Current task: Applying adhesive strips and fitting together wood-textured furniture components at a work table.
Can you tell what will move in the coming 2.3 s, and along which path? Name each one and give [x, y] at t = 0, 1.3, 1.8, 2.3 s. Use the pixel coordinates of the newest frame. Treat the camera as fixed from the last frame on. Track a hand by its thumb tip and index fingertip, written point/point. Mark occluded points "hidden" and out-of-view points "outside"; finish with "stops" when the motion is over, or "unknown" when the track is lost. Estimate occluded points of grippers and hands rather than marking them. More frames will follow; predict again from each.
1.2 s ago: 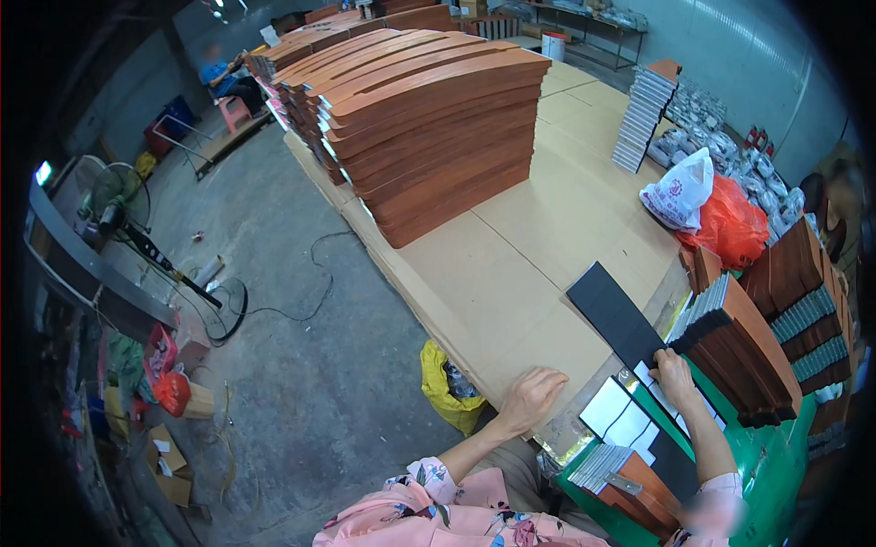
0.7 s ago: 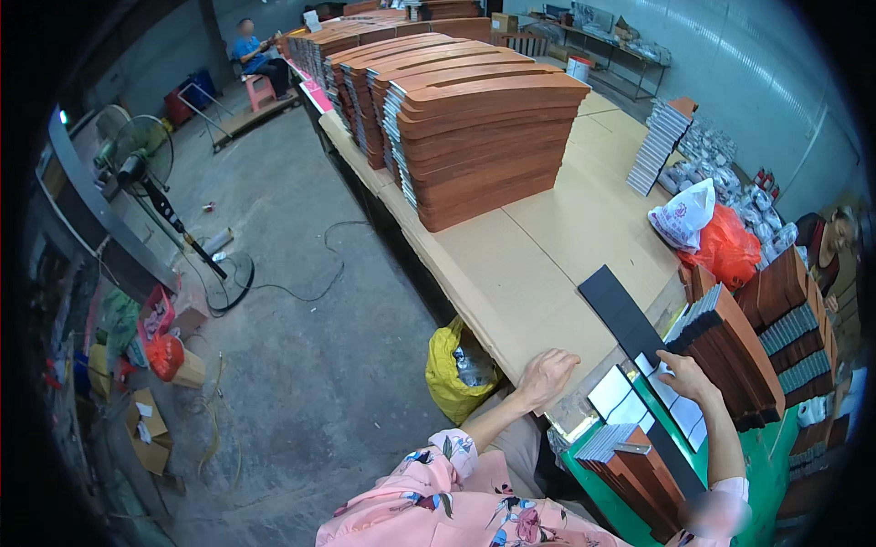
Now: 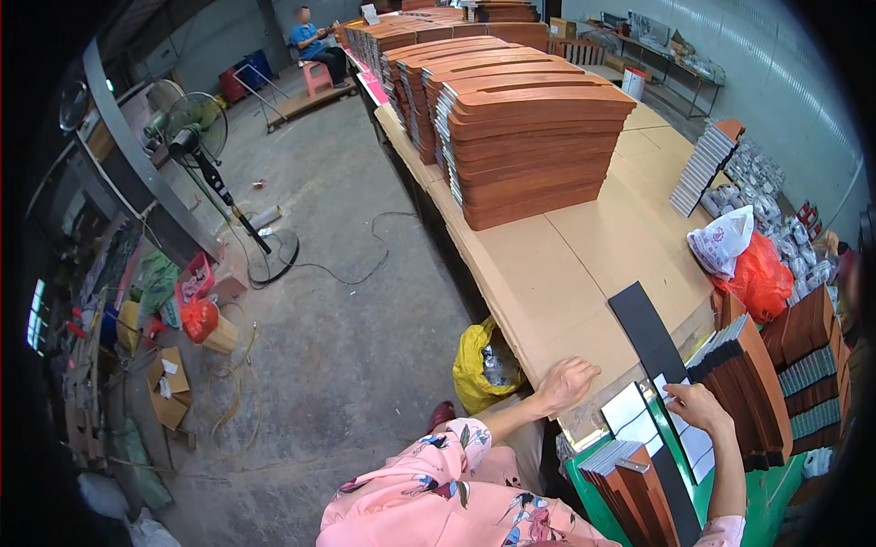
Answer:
left hand: [588, 379]/[596, 371] [588, 393]/[597, 380] [409, 369]/[416, 366] [408, 381]/[418, 377]
right hand: [670, 406]/[667, 391] [589, 341]/[581, 328] [520, 349]/[534, 324] [525, 351]/[541, 326]

